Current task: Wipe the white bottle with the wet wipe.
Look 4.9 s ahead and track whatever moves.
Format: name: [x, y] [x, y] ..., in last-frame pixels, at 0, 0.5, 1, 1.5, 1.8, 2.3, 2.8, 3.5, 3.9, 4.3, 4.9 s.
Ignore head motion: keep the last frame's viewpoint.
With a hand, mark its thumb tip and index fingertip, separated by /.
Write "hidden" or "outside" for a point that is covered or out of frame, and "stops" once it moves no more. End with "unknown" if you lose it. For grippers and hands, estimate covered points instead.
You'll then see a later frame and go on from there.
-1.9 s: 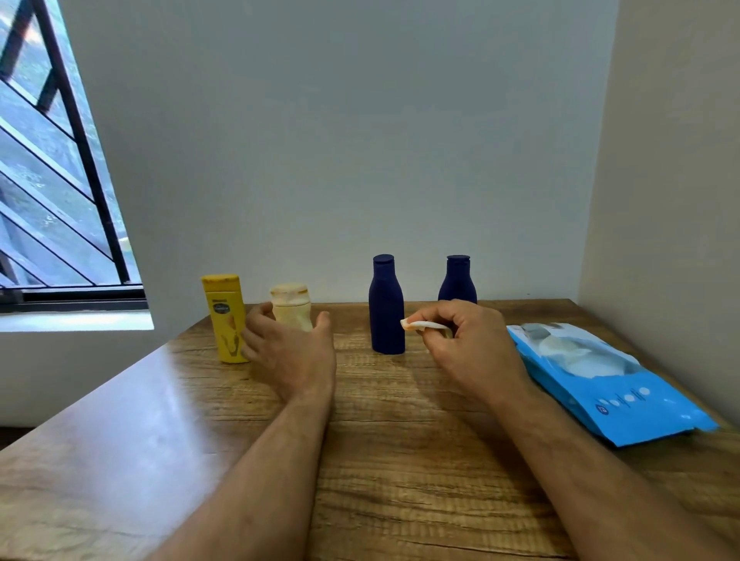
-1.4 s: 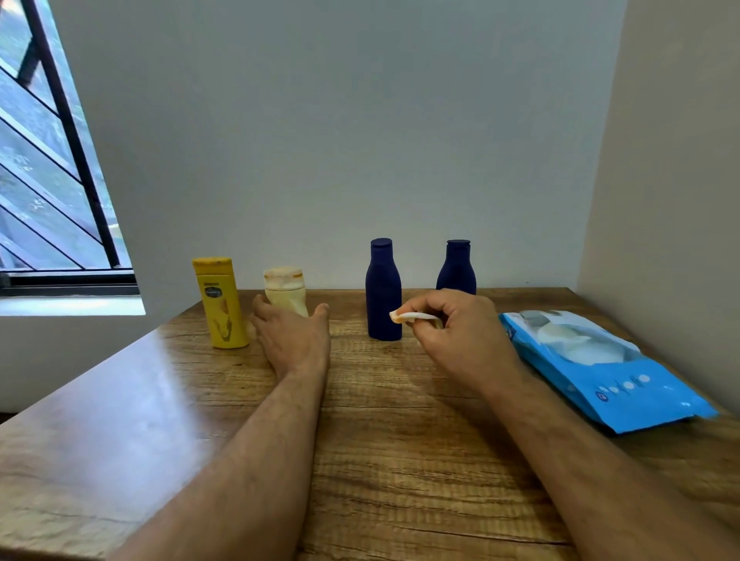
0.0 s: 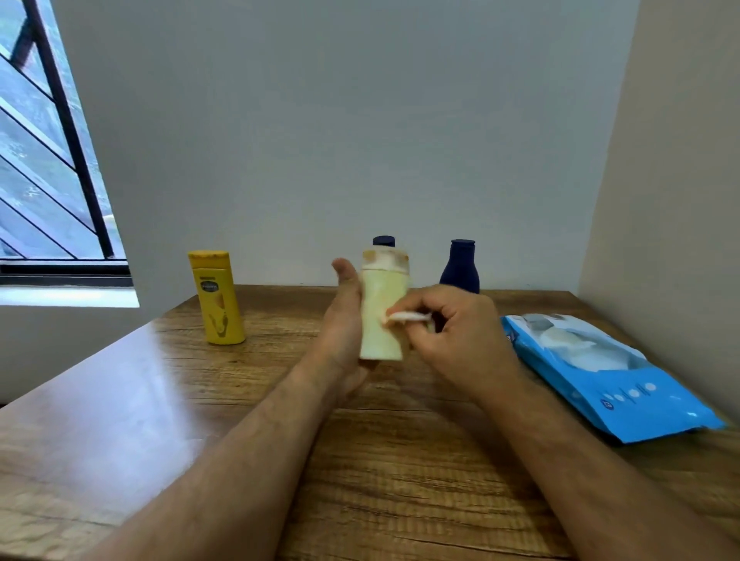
cream-white bottle: [384, 304] [391, 309] [393, 310] [390, 305] [397, 311] [396, 316] [397, 308] [381, 296] [408, 309] stops
white wet wipe: [410, 318] [405, 330] [402, 332] [400, 338] [415, 308] [419, 300] [431, 285] [398, 335] [439, 281] [429, 288] [435, 286]
left hand: [346, 258]/[410, 284] [363, 263]/[414, 293] [365, 267]/[416, 295] [360, 264]/[411, 293] [367, 265]/[414, 291] [377, 262]/[423, 291] [379, 266]/[404, 284] [361, 255]/[412, 289] [390, 264]/[426, 290] [384, 261]/[423, 285] [381, 263]/[421, 287]
right hand: [397, 317]/[387, 310] [391, 331]/[382, 324] [388, 336]/[379, 329] [386, 341]/[379, 332] [400, 310]/[396, 304] [405, 304]/[402, 301] [415, 291]/[413, 283] [384, 338]/[375, 329] [425, 283]/[424, 273] [422, 286]/[414, 279] [422, 283]/[419, 279]

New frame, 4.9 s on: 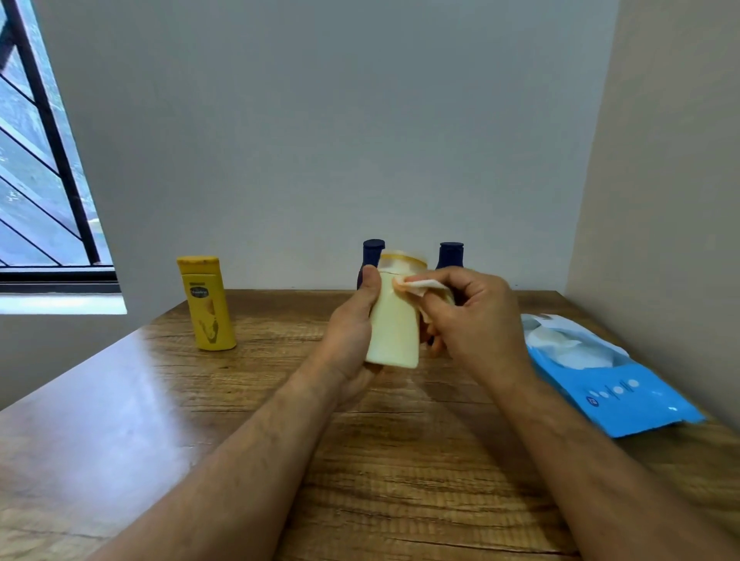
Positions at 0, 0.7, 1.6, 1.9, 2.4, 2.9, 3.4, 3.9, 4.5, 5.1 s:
cream-white bottle: [397, 310] [387, 302] [393, 313] [398, 315] [385, 300] [396, 308] stops
white wet wipe: [424, 288] [412, 308] [423, 284] [416, 298] [428, 286] [443, 281] [420, 304] [435, 298] [440, 283] [435, 285]
left hand: [372, 266]/[411, 290] [358, 262]/[398, 286] [386, 265]/[417, 293] [419, 343]/[430, 314] [387, 334]/[404, 285] [393, 342]/[414, 296] [393, 343]/[407, 300] [396, 340]/[408, 295] stops
right hand: [412, 286]/[409, 281] [393, 310]/[394, 308] [404, 291]/[403, 282] [403, 305]/[401, 300] [411, 286]/[409, 286] [421, 276]/[428, 284] [399, 306]/[404, 311] [408, 291]/[420, 298] [419, 276]/[423, 281] [416, 280]/[420, 287]

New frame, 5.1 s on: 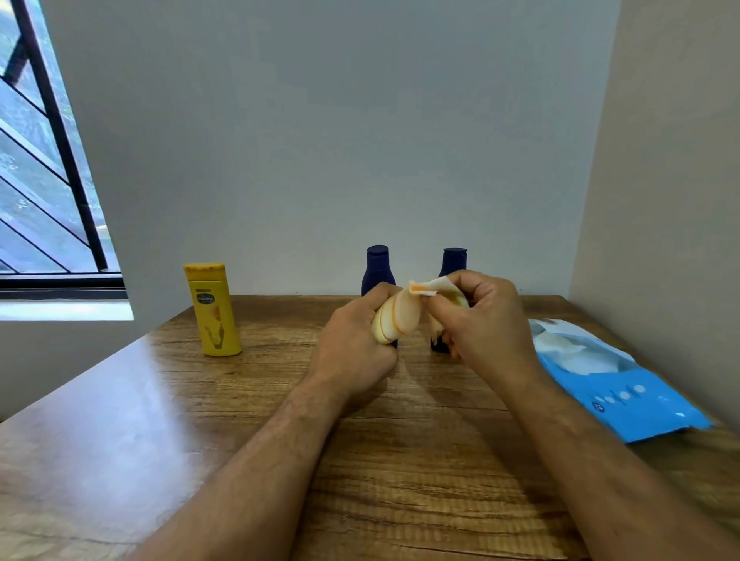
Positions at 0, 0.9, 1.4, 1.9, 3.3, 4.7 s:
cream-white bottle: [394, 316] [387, 311] [393, 335] [399, 327] stops
white wet wipe: [438, 291] [429, 311] [453, 279] [416, 311] [430, 292] [430, 289]
left hand: [395, 346]/[411, 300] [394, 342]/[405, 297] [398, 369]/[428, 309] [424, 354]/[405, 296] [418, 339]/[411, 280] [406, 299]/[420, 301]
right hand: [419, 286]/[423, 293] [407, 310]/[410, 311] [438, 270]/[439, 281] [403, 311]/[398, 301] [417, 290]/[413, 283] [415, 284]/[417, 290]

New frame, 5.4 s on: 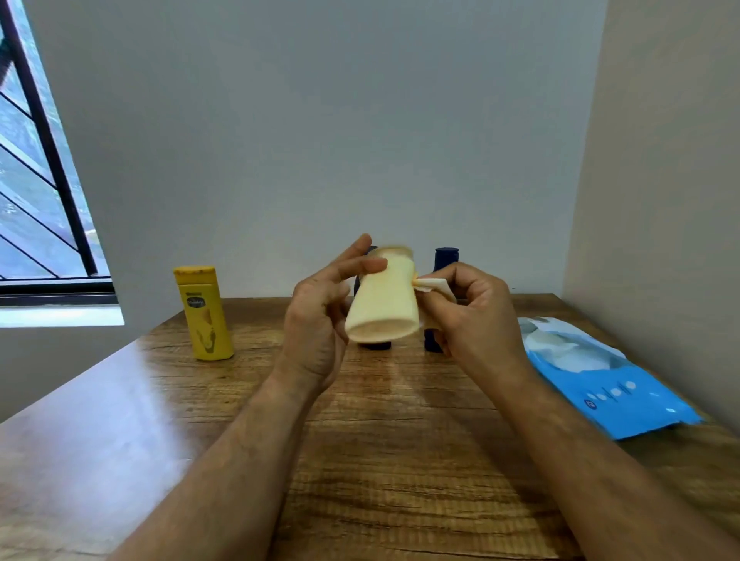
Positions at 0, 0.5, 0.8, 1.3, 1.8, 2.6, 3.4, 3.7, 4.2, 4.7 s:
cream-white bottle: [385, 296] [385, 300] [378, 313] [380, 313] [379, 315] stops
white wet wipe: [434, 287] [432, 304] [431, 299] [428, 307] [421, 315] [424, 306] [426, 304] [421, 303] [424, 311] [410, 312]
left hand: [358, 286]/[386, 268] [416, 319]/[394, 292] [389, 332]/[392, 306] [391, 333]/[392, 296] [386, 333]/[393, 301] [386, 333]/[392, 303] [387, 328]/[391, 300] [386, 331]/[392, 303] [388, 333]/[392, 305] [388, 338]/[391, 312]
right hand: [414, 283]/[415, 286] [411, 297]/[419, 306] [409, 291]/[411, 297] [401, 298]/[410, 307] [395, 305]/[407, 316] [399, 296]/[410, 307] [401, 299]/[410, 307] [398, 296]/[407, 306] [400, 304]/[409, 313] [390, 309]/[395, 315]

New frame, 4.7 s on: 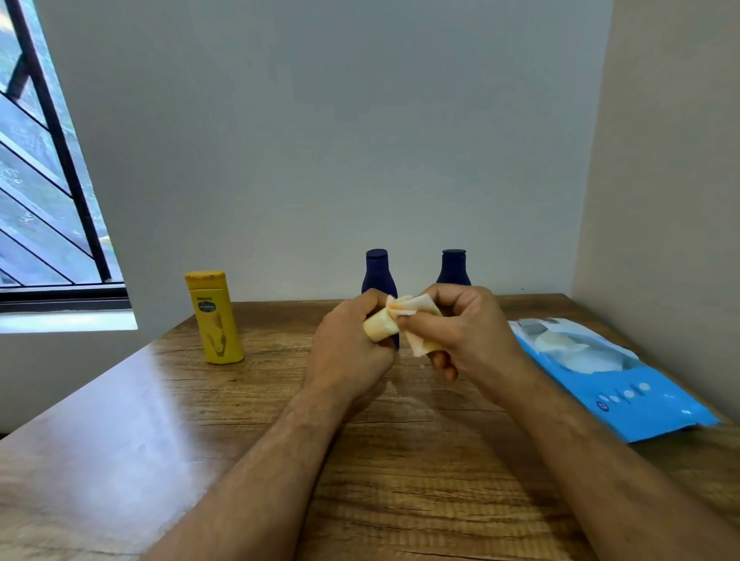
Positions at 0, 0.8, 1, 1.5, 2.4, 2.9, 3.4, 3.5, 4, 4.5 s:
cream-white bottle: [385, 322] [391, 318] [387, 321] [393, 321] [395, 327] [397, 324] [388, 315] [394, 305] [399, 295] [375, 283]
white wet wipe: [417, 315] [435, 311] [420, 318] [436, 315] [429, 304] [433, 308] [432, 309] [441, 295] [436, 305] [427, 321]
left hand: [396, 341]/[399, 314] [395, 341]/[401, 312] [396, 342]/[402, 315] [401, 343]/[409, 312] [388, 302]/[408, 310] [398, 280]/[422, 280] [398, 301]/[408, 276] [400, 301]/[418, 275] [414, 289]/[420, 289] [375, 267]/[397, 288]
right hand: [398, 312]/[403, 318] [414, 303]/[421, 313] [399, 314]/[405, 318] [414, 310]/[421, 319] [411, 301]/[416, 307] [414, 296]/[418, 304] [414, 298]/[416, 300] [424, 285]/[424, 287] [418, 296]/[418, 305] [407, 314]/[414, 320]

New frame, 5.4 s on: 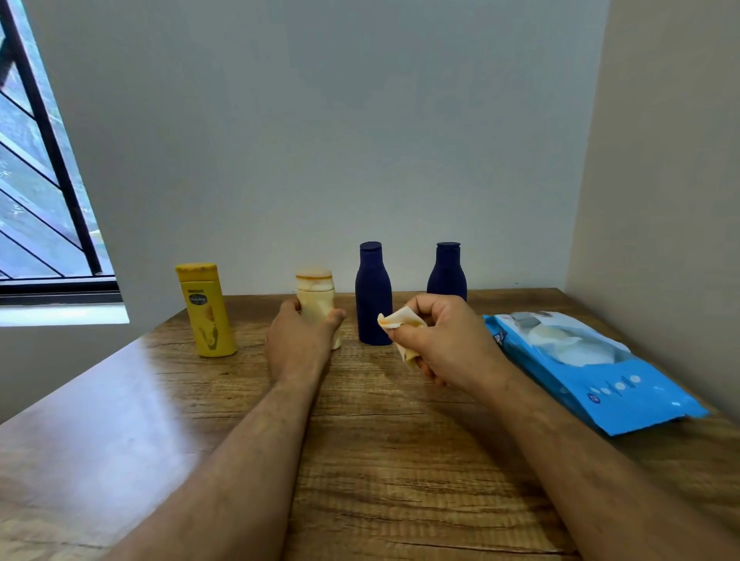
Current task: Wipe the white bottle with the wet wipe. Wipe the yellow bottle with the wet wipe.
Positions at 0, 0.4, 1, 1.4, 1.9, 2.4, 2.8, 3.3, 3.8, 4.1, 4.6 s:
white wet wipe: [401, 326] [399, 330] [399, 330] [398, 330] [400, 334] [342, 344] [355, 338] [371, 329] [417, 300] [415, 295] [398, 303]
yellow Vaseline bottle: [206, 310] [206, 310] [206, 310] [206, 310] [206, 310] [206, 310] [204, 307] [250, 298] [367, 317] [370, 318] [366, 323]
left hand: [342, 304]/[303, 299] [347, 315]/[303, 308] [346, 323]/[303, 320] [348, 329]/[305, 322] [329, 316]/[265, 314] [245, 310]/[160, 308] [250, 298]/[178, 302] [292, 296]/[255, 288] [398, 322]/[386, 290] [401, 326]/[389, 291] [341, 283]/[393, 305]
right hand: [383, 321]/[390, 322] [380, 325]/[389, 327] [380, 326]/[388, 327] [379, 326]/[389, 328] [380, 331]/[387, 332] [326, 343]/[323, 343] [340, 338]/[338, 332] [357, 325]/[352, 318] [404, 298]/[402, 299] [405, 290]/[400, 286] [394, 304]/[382, 290]

